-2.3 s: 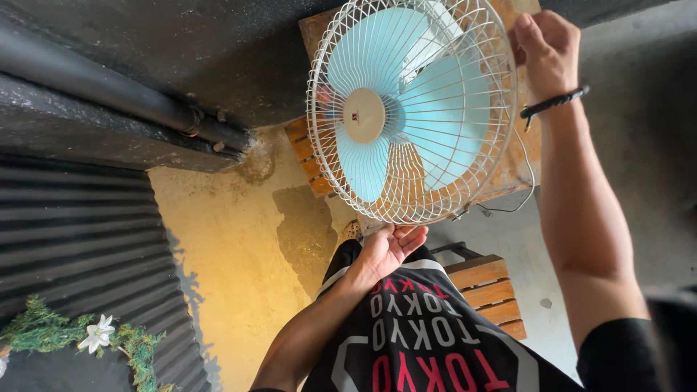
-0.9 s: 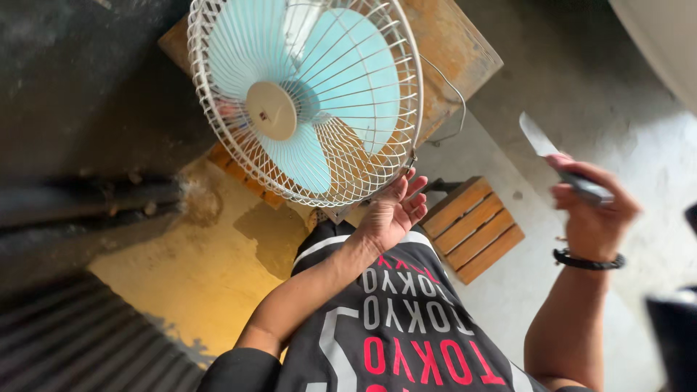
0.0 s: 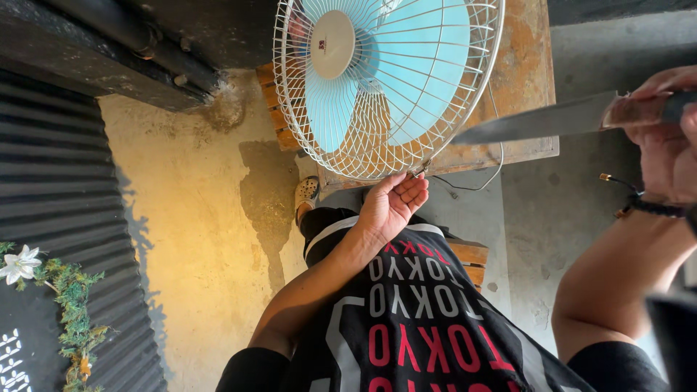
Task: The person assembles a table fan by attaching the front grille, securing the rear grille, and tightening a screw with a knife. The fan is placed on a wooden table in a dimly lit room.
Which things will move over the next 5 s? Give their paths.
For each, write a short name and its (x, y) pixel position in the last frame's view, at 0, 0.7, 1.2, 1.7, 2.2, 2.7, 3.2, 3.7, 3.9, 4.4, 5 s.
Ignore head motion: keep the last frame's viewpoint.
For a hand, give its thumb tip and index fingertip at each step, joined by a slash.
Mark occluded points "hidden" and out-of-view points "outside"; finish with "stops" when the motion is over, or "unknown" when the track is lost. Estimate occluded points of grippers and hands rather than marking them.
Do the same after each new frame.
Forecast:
kitchen knife with dark handle: (594, 114) (585, 125) (567, 120) (563, 124) (568, 126) (560, 122) (570, 120) (564, 112) (562, 111) (554, 108) (559, 123)
left hand: (400, 173)/(411, 174) (404, 175)/(417, 175) (406, 175)/(419, 176) (406, 175)/(418, 175) (410, 175)/(423, 175) stops
right hand: (685, 123)/(656, 123) outside/(667, 104) (670, 82)/(643, 97) (664, 115)/(634, 100) (634, 63)/(611, 91) (674, 73)/(620, 71) (680, 77)/(644, 79) (667, 39)/(638, 44) (689, 28)/(646, 24) (693, 37)/(664, 45) (680, 45)/(647, 58)

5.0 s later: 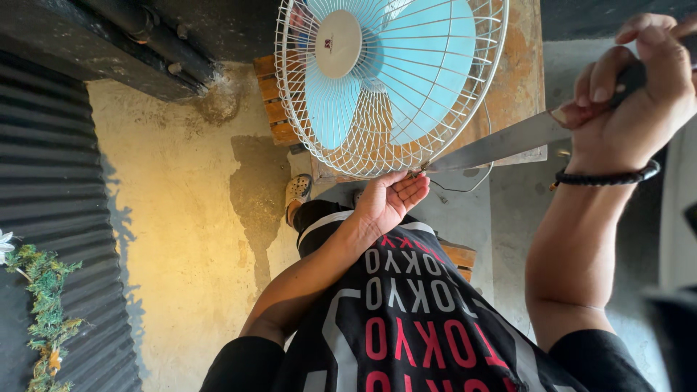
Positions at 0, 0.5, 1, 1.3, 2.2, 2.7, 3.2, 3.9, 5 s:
kitchen knife with dark handle: (550, 125) (552, 112) (554, 125) (555, 129) (549, 114) (554, 119) (552, 106) (543, 104) (551, 105)
right hand: (669, 55)/(637, 66) (670, 69)/(634, 81) (666, 44)/(628, 67) (674, 60)/(634, 71) (673, 29)/(645, 43) outside/(662, 68) outside/(657, 74) (684, 50)/(626, 57) (677, 71)/(649, 67)

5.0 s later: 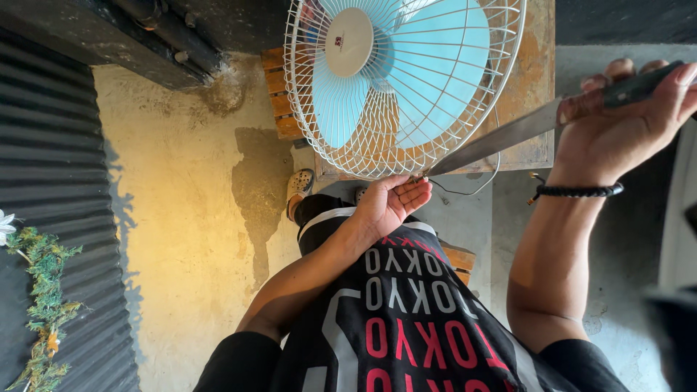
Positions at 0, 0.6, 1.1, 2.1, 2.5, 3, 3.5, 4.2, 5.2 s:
kitchen knife with dark handle: (555, 113) (561, 136) (555, 118) (561, 136) (551, 123) (555, 120) (563, 130) (549, 125) (559, 142)
right hand: (682, 85)/(655, 80) (693, 77)/(628, 97) outside/(644, 70) (684, 122)/(637, 130) (682, 52)/(646, 55) (688, 84)/(642, 95) (690, 108)/(635, 121) outside/(643, 69) outside/(654, 122)

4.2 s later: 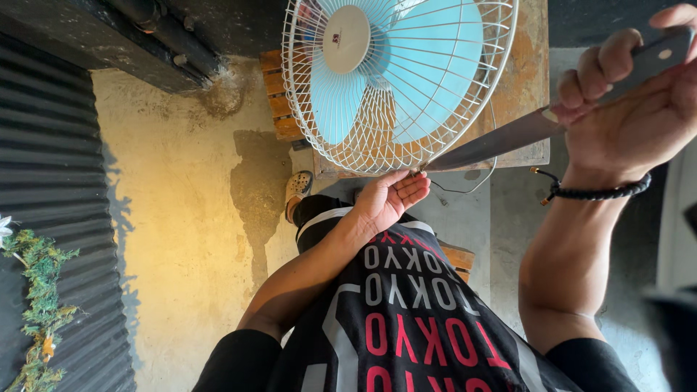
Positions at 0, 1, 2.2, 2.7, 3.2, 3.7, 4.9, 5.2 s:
kitchen knife with dark handle: (549, 119) (559, 136) (555, 125) (556, 135) (552, 131) (555, 128) (560, 129) (556, 123)
right hand: outside/(643, 60) outside/(655, 115) (675, 84)/(629, 96) outside/(644, 104) (686, 91)/(640, 98) outside/(641, 80) (679, 78)/(643, 82) (670, 53)/(631, 66)

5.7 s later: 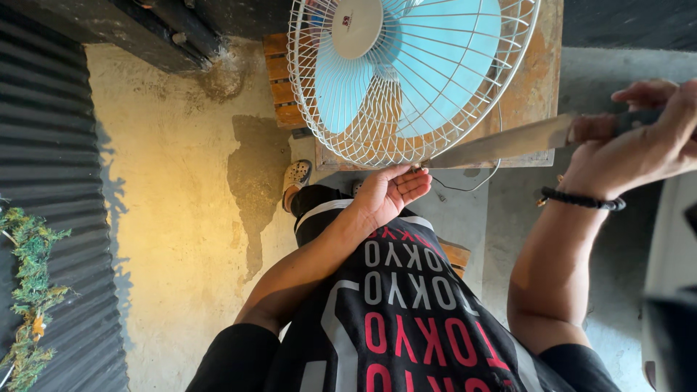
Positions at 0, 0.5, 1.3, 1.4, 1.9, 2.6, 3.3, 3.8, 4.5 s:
kitchen knife with dark handle: (562, 131) (561, 135) (565, 126) (563, 125) (566, 125) (562, 128) (559, 125) (563, 123) (572, 153)
right hand: (693, 89)/(643, 105) (685, 95)/(637, 117) outside/(667, 90) (696, 90)/(656, 96) (691, 107)/(643, 99) (677, 61)/(621, 78) outside/(670, 47) (680, 81)/(633, 101) outside/(654, 149)

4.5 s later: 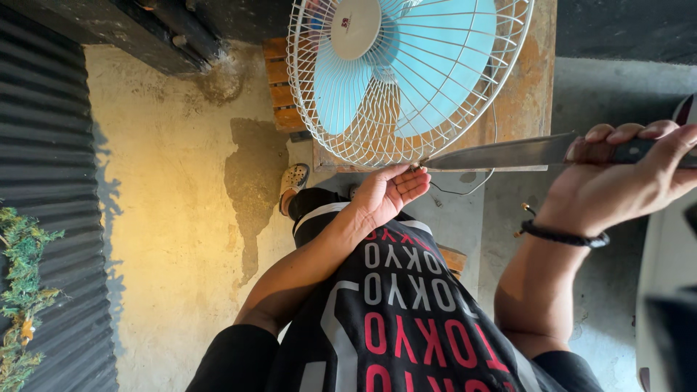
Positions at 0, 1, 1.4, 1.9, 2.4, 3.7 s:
table fan with blue blades: (408, 52) (419, 50) (417, 54) (421, 58) (426, 62) (409, 52)
kitchen knife with dark handle: (566, 150) (520, 92) stops
left hand: (404, 163)/(414, 167) (345, 159)/(350, 159) (339, 168)/(346, 164) (298, 119)/(318, 125) (297, 111)/(313, 115) (286, 133)/(265, 110)
right hand: (688, 143)/(645, 149) (461, 139)/(455, 130) (468, 147)/(454, 143) (477, 45)/(465, 33) (474, 20)/(469, 5) (450, 164)/(462, 144)

